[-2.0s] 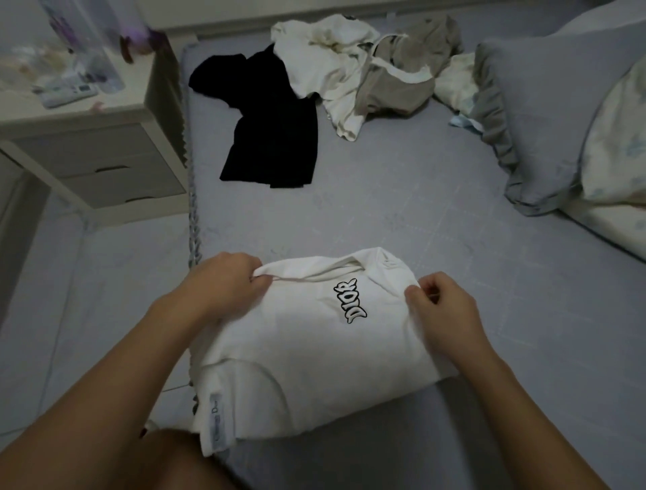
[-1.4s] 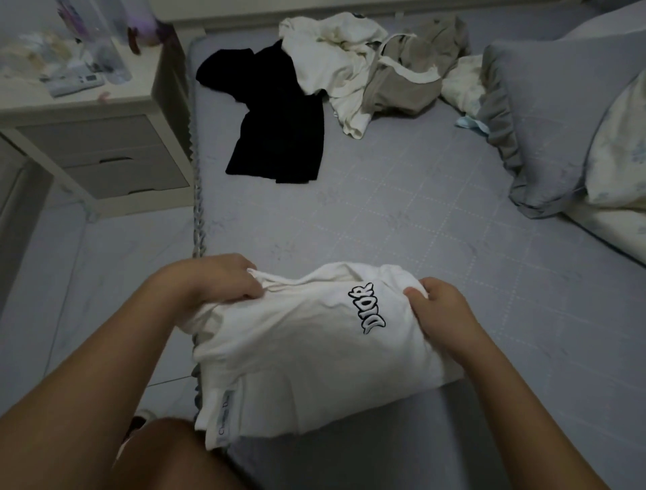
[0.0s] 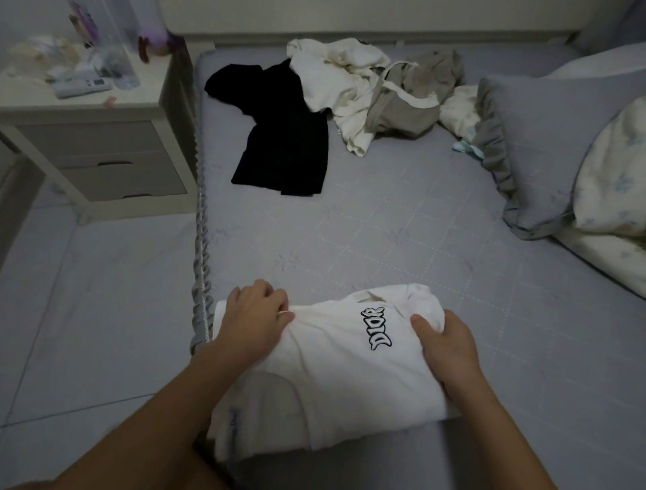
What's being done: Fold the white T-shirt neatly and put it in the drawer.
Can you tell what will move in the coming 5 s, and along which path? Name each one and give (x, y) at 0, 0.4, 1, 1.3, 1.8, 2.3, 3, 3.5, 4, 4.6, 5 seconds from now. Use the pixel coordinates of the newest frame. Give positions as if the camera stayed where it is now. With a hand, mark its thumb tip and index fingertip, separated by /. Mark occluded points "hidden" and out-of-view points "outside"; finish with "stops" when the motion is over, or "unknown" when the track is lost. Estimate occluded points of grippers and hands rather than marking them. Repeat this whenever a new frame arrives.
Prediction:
white DIOR T-shirt: (333, 371) (345, 311) (303, 338) (300, 341) (223, 349) hidden hidden hidden hidden hidden hidden
left hand: (293, 311)/(284, 306) (337, 248)/(339, 238) (258, 304)/(258, 311) (292, 297)/(295, 289) (198, 283)/(224, 304) unknown
right hand: (415, 315)/(421, 315) (439, 307)/(440, 306) (353, 366)/(345, 367) (337, 370)/(338, 371) (296, 424)/(294, 413) unknown

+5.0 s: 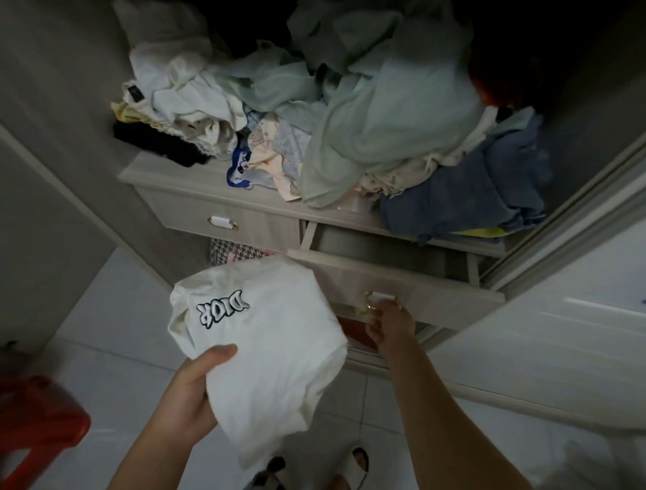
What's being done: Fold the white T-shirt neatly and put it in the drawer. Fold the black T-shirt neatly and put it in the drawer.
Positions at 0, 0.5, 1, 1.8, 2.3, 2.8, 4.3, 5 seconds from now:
white DIOR T-shirt: (264, 349) (184, 352) (280, 342) (391, 309) (385, 305) (378, 286) (403, 270) hidden
light wood drawer with white handle: (392, 278) (385, 334) (379, 338) (379, 338) (379, 338) (379, 338) (379, 338) hidden
left hand: (235, 351)/(249, 324) (153, 314)/(176, 292) (256, 292)/(284, 266) (370, 322)/(363, 311) (362, 311)/(363, 281) (348, 335)/(336, 303) (465, 362)/(469, 341) outside
right hand: (373, 307)/(374, 303) (367, 402)/(367, 396) (355, 440)/(351, 458) (422, 295)/(432, 277) (374, 337)/(398, 301) (360, 329)/(367, 291) (540, 429)/(565, 403) unknown

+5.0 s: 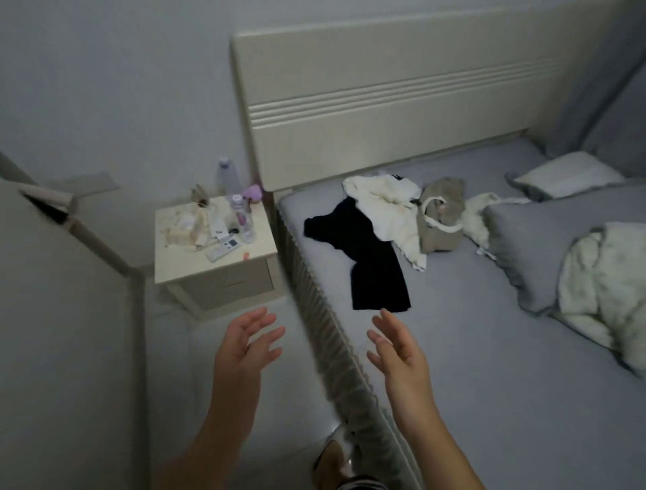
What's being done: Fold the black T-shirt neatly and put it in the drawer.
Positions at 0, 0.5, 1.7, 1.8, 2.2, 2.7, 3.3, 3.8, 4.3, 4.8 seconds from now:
black T-shirt: (365, 253) (365, 253) (374, 278) (374, 288) (379, 302) (434, 335) (448, 333) (452, 348) (443, 341) (438, 345)
left hand: (269, 337)/(266, 315) (374, 264)/(372, 252) (390, 330)/(392, 326) (394, 338)/(398, 336) (358, 301)/(346, 288) (417, 365)/(412, 369) (436, 371)/(437, 365) (445, 403)/(437, 404) (414, 308)/(404, 298) (374, 329)/(371, 326)
right hand: (379, 335)/(381, 311) (412, 259)/(414, 245) (419, 313)/(413, 304) (403, 292)/(404, 286) (399, 307)/(391, 297) (438, 342)/(437, 324) (484, 326)/(477, 306) (495, 377)/(487, 363) (447, 284)/(456, 284) (471, 324)/(492, 317)

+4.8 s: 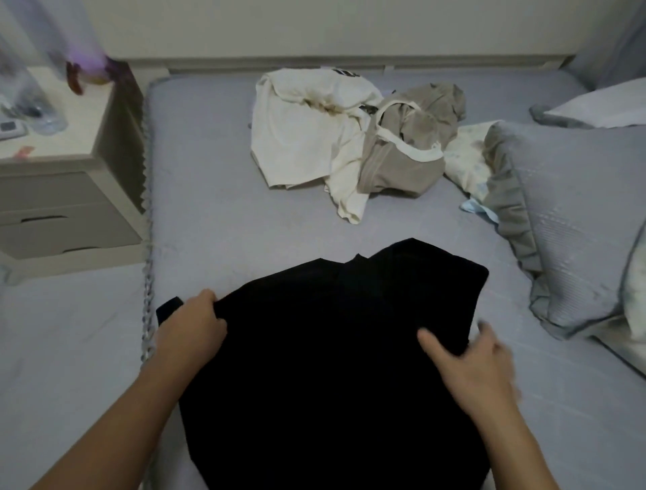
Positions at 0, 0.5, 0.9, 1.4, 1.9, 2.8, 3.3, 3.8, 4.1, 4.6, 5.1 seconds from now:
black T-shirt: (333, 374) (385, 343) (380, 347) (352, 356) (338, 355) (348, 342) (338, 319) (345, 316) (356, 336) (387, 435) (385, 442)
left hand: (216, 320)/(212, 312) (339, 449)/(321, 462) (346, 335)/(348, 275) (307, 452)/(298, 419) (284, 273)/(264, 251) (301, 329)/(297, 260) (301, 238)/(298, 215) (325, 396)/(258, 328) outside/(318, 470) outside outside
right hand: (419, 336)/(472, 325) (443, 226)/(446, 219) (418, 339)/(443, 349) (451, 246)/(467, 236) (448, 329)/(471, 328) (385, 255)/(392, 238) (386, 289)/(412, 264) (411, 339)/(452, 310) (402, 432)/(399, 412) outside/(412, 471) outside

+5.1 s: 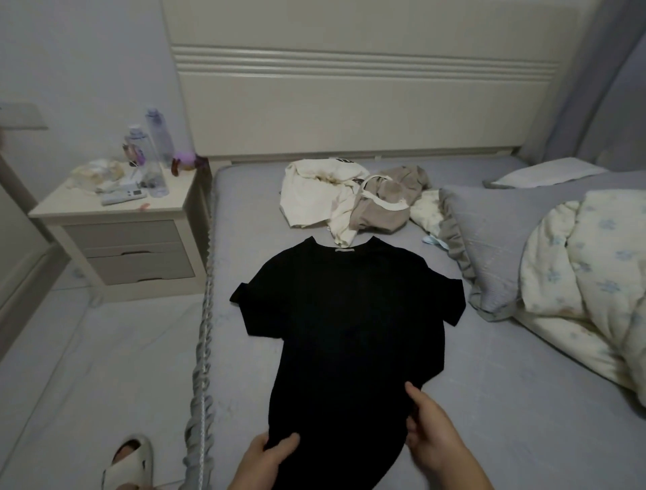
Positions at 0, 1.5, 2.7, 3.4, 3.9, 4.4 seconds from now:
black T-shirt: (351, 354) (369, 376) (348, 330) (327, 315) (345, 338) (348, 358)
left hand: (300, 439)/(295, 442) (265, 405)/(255, 393) (307, 313)/(297, 284) (299, 265)/(293, 249) (340, 381)/(326, 357) (367, 440)/(341, 375)
right hand: (400, 389)/(395, 393) (498, 373)/(506, 363) (406, 307)/(420, 290) (360, 258)/(371, 244) (432, 368)/(450, 347) (466, 407)/(492, 389)

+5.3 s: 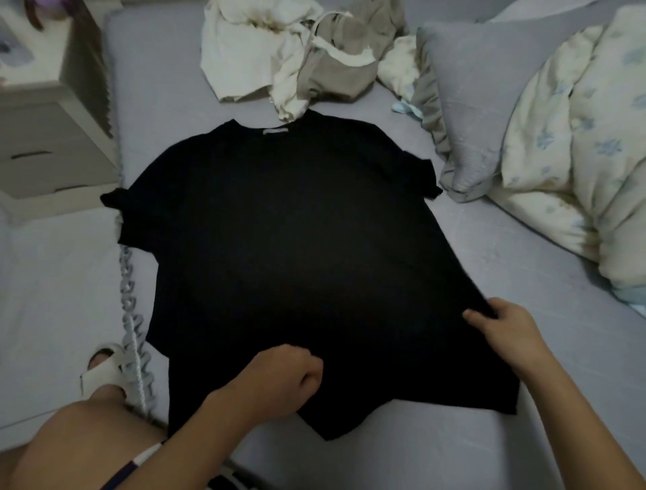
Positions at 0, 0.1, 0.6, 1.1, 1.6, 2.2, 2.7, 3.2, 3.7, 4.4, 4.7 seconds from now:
black T-shirt: (303, 268) (302, 273) (290, 261) (289, 245) (287, 251) (296, 242) (279, 235) (275, 236) (256, 225) (267, 229) (270, 228)
left hand: (315, 372)/(316, 380) (317, 374)/(315, 383) (351, 297)/(361, 241) (352, 295)/(363, 241) (353, 298)/(362, 242) (190, 206)/(168, 185) (125, 207)/(109, 211) (138, 224)/(120, 217) (142, 238)/(122, 243) (134, 204)/(134, 217) (133, 196)/(126, 195)
right hand: (462, 315)/(466, 318) (452, 318)/(458, 314) (417, 163)/(426, 177) (414, 135)/(424, 129) (426, 137)/(430, 119) (336, 201)/(350, 174) (275, 223)/(285, 190) (189, 221)/(188, 193) (149, 169)/(151, 167) (124, 247)/(134, 205) (135, 223)/(141, 192)

